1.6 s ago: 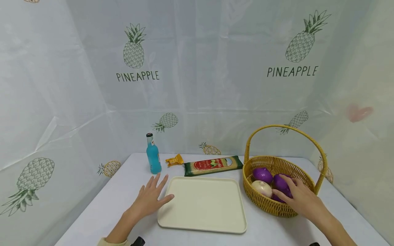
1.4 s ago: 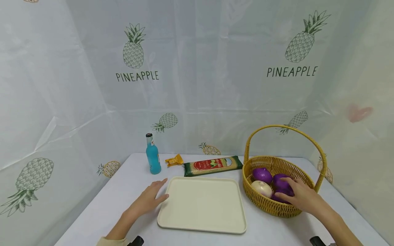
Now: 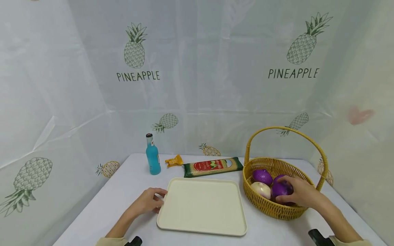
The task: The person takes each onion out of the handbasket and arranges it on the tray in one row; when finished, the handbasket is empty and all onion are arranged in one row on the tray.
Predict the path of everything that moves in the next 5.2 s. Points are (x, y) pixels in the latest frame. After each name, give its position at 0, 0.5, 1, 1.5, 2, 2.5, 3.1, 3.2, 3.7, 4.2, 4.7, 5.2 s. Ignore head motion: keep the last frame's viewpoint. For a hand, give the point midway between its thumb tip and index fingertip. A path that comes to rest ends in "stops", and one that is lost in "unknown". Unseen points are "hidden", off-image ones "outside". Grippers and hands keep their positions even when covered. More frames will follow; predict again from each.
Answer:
purple onion: (281, 191) (253, 174) (213, 182) (188, 183) (175, 181) stops
right hand: (280, 194) (251, 177) (210, 184) (184, 185) (172, 181) (172, 181) (210, 179) (220, 179) (259, 185) (263, 193) (262, 193) (262, 186)

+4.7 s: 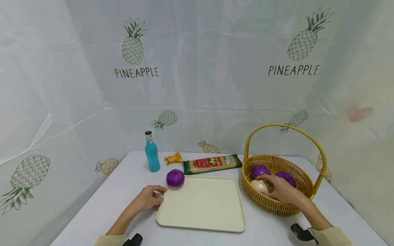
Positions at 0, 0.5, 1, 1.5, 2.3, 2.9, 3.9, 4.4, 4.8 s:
white onion: (260, 187) (261, 181) (246, 172) (219, 173) (194, 180) stops
right hand: (262, 191) (262, 184) (247, 175) (219, 175) (193, 183) (192, 184) (259, 175) (280, 181) (282, 184)

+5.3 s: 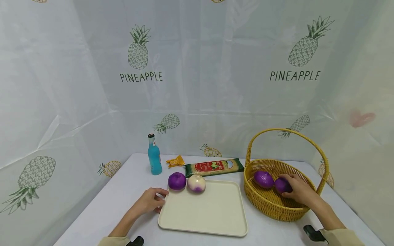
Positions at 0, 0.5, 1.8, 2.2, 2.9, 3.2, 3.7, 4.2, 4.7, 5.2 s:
purple onion: (284, 186) (284, 183) (248, 174) (233, 176) (216, 185) stops
right hand: (284, 188) (285, 185) (247, 176) (232, 178) (215, 187) (212, 187) (210, 185) (211, 184) (234, 170) (258, 166)

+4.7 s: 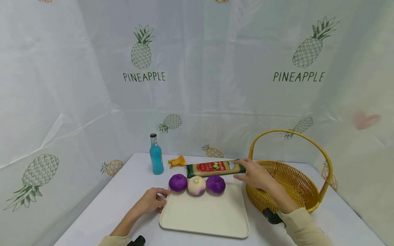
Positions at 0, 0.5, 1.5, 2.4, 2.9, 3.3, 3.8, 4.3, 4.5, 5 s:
purple onion: (267, 181) (267, 181) (265, 180) (265, 178) (264, 174) (251, 173) (235, 178) (233, 183) stops
right hand: (236, 171) (260, 168) (265, 181) (265, 179) (262, 176) (249, 176) (233, 180) (232, 185) stops

